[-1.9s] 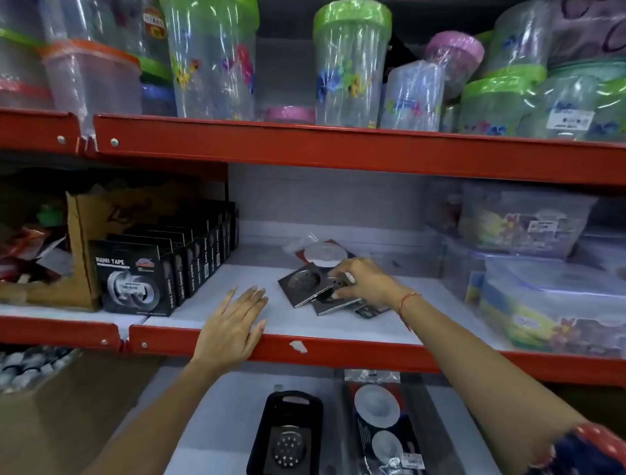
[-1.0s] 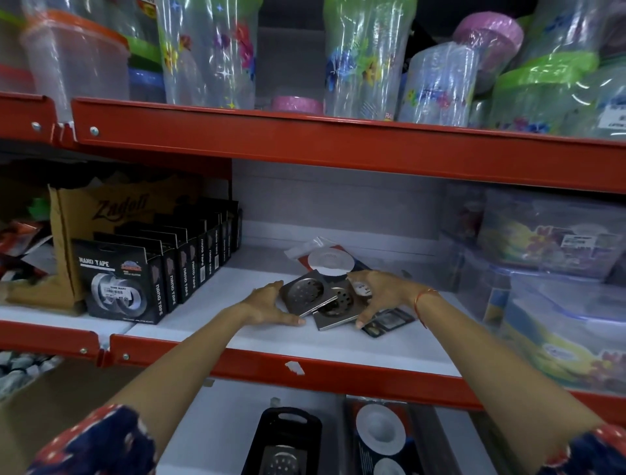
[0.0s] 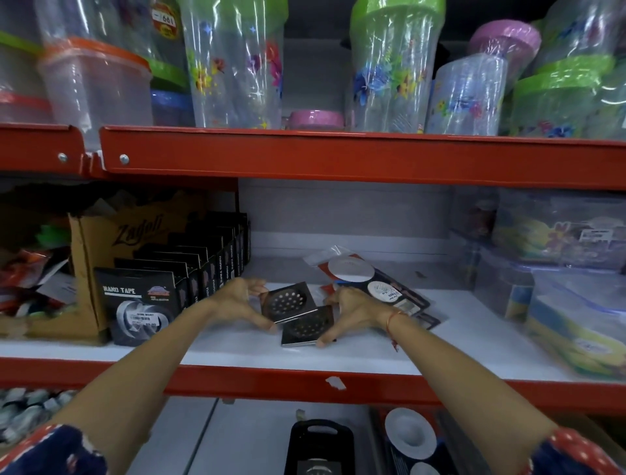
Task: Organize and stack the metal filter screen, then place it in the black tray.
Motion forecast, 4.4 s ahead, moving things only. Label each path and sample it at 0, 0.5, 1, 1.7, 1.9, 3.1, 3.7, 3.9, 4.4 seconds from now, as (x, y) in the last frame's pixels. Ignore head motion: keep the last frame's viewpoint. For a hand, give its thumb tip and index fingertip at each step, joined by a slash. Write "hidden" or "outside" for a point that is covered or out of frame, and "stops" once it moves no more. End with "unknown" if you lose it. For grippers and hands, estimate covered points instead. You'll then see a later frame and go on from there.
square metal filter screen: (288, 303) (306, 324) (307, 325) (314, 329) stops
packaged sink strainers on black and red card: (376, 285) (376, 285) (376, 285) (376, 285) (386, 284) (372, 282) (391, 273) (420, 281) (434, 308)
packaged sink strainers on black and red card: (419, 320) (419, 320) (419, 320) (419, 320) (419, 320) (480, 306) (557, 343) stops
left hand: (274, 334)/(263, 288) (293, 351)/(285, 303) (290, 349)/(290, 304) (323, 292)/(326, 290) (342, 294)/(343, 294) (337, 279)/(339, 276) (352, 268)/(352, 263) (383, 276)/(383, 269) (394, 306)/(398, 299)
right hand: (319, 345)/(325, 315) (326, 353)/(326, 296) (320, 350)/(323, 305) (401, 276)/(398, 273) (416, 275)/(412, 275) (468, 319)/(464, 315) (448, 274)/(449, 286) (448, 279)/(445, 283) (465, 310)/(465, 306)

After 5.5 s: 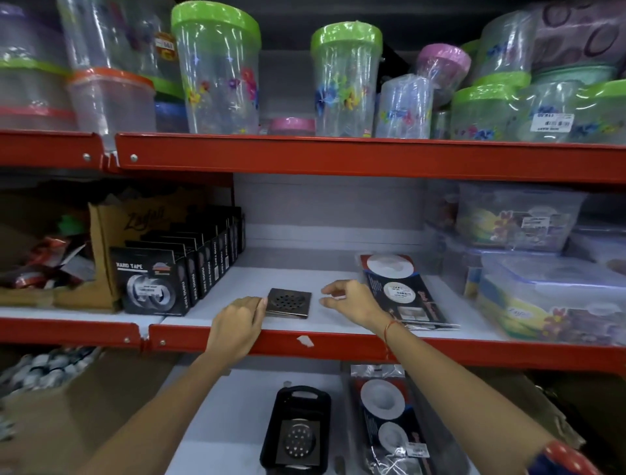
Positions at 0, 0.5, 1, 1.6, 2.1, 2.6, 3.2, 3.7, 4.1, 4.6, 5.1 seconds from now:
square metal filter screen: (289, 302) (286, 301) (299, 297) (301, 416) (300, 423) (296, 437) stops
square metal filter screen: hidden hidden (284, 305) (284, 305) (284, 305) (284, 305) (284, 305) (284, 305) (284, 305) (285, 305) (287, 344)
left hand: (264, 298)/(261, 313) (257, 313)/(255, 300) (250, 314)/(251, 298) (250, 318)/(249, 305) (247, 313)/(254, 293) (247, 316)/(254, 293) (248, 315)/(255, 293) (249, 316)/(251, 302) (247, 315)/(252, 297) (247, 315)/(253, 295) (247, 315)/(251, 300)
right hand: (319, 301)/(322, 293) (291, 316)/(303, 286) (310, 320)/(315, 287) (313, 451)/(317, 380) (304, 448)/(313, 394) (299, 462)/(306, 408) (297, 450)/(298, 396) (291, 348)/(287, 338) (289, 311)/(293, 283) (289, 320)/(301, 286) (294, 377)/(300, 314)

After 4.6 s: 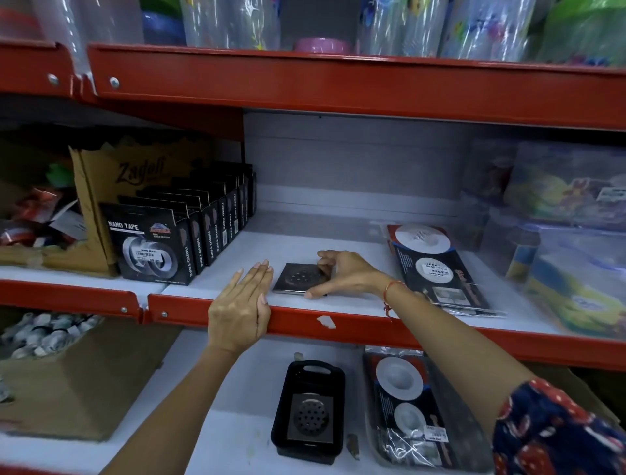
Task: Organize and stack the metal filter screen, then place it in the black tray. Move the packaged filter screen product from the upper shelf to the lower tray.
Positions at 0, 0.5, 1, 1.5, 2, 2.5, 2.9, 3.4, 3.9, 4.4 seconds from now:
square metal filter screen: (302, 278) (306, 326) (309, 392) (310, 408) (309, 418) (309, 416) stops
left hand: (260, 288)/(267, 265) (261, 289)/(264, 271) (261, 290)/(266, 273) (259, 290)/(268, 265) (260, 290)/(269, 264) (260, 287)/(270, 270) (286, 286)/(285, 284) (365, 270)/(370, 271) (402, 256)/(389, 254) (404, 253)/(402, 249)
right hand: (307, 296)/(320, 257) (317, 369)/(322, 292) (313, 437)/(320, 360) (312, 436)/(316, 377) (313, 442)/(313, 384) (310, 423)/(315, 376) (328, 369)/(327, 352) (450, 263)/(445, 259) (465, 260)/(468, 259) (480, 257)/(477, 250)

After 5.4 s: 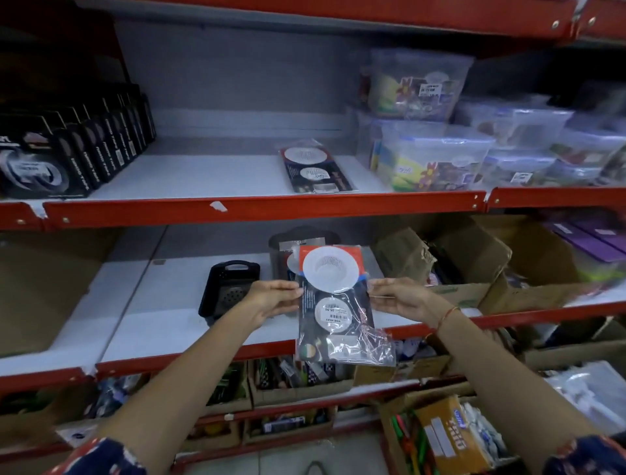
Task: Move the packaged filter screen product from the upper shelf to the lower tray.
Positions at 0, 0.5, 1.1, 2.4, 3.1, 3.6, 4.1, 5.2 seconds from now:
packaged sink strainers on black and red card: (333, 303) (315, 280) (310, 277) (305, 280) (305, 280) (305, 280) (305, 280) hidden
packaged sink strainers on black and red card: (313, 169) (313, 169) (313, 169) (313, 169) (318, 143) (344, 115) (343, 247) (316, 271)
left hand: (304, 295)/(300, 290) (286, 279)/(286, 275) (291, 265)/(291, 271) (278, 168)/(277, 167) (285, 163)/(283, 154) (295, 151)/(294, 136) (301, 272)/(303, 258) (290, 279)/(292, 271)
right hand: (369, 294)/(365, 286) (342, 271)/(341, 265) (333, 269)/(327, 267) (352, 163)/(347, 163) (355, 168)/(353, 158) (376, 160)/(373, 150) (375, 277)/(371, 270) (343, 271)/(341, 266)

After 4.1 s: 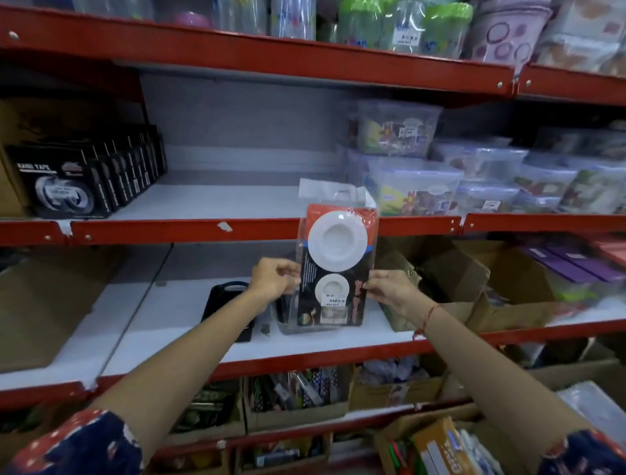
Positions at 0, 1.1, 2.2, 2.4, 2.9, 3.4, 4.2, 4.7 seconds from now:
packaged sink strainers on black and red card: (335, 261) (311, 290) stops
left hand: (297, 283)/(299, 271) (286, 297)/(289, 290) (216, 273)/(230, 298) (213, 278)/(230, 303) (218, 271)/(226, 290) (279, 254)/(288, 272) (286, 283)/(288, 284) (248, 329)/(244, 330)
right hand: (364, 289)/(360, 282) (337, 290)/(335, 286) (238, 295)/(229, 297) (245, 293)/(239, 293) (251, 280)/(246, 284) (331, 264)/(330, 279) (331, 278)/(329, 285) (287, 325)/(286, 322)

